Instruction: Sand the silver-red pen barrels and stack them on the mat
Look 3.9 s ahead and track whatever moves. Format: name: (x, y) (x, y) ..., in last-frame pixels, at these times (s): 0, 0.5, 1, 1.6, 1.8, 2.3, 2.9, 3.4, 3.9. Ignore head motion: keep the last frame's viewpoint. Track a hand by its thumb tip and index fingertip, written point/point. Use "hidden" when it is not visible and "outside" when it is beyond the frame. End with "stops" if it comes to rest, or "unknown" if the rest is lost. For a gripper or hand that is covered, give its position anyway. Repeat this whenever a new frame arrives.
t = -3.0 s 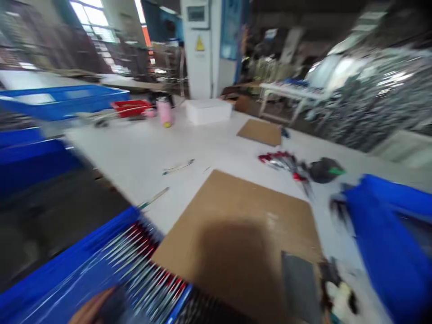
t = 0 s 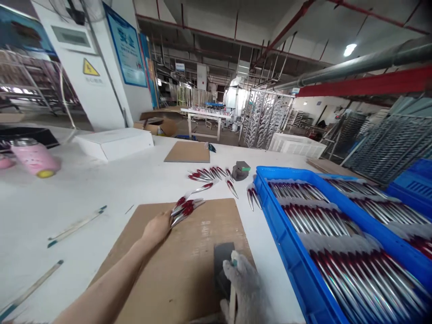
silver-red pen barrel: hidden (174, 243) (180, 256) (179, 262) (179, 265) (177, 261) (180, 262) (182, 287) (183, 288)
gray sandpaper sheet: (224, 264) (212, 264) (201, 265) (195, 274) (195, 275) (187, 274) (200, 265) stops
wooden stick with teal tips: (233, 297) (230, 291) (227, 285) (211, 281) (215, 284) (195, 268) (243, 286) (219, 284) (223, 284)
left hand: (175, 219)/(172, 216) (167, 249)/(173, 241) (171, 260)/(185, 253) (174, 263)/(182, 255) (174, 263)/(181, 254) (175, 261)/(181, 252) (176, 263)/(183, 254) (170, 298)/(179, 276) (171, 298)/(180, 275)

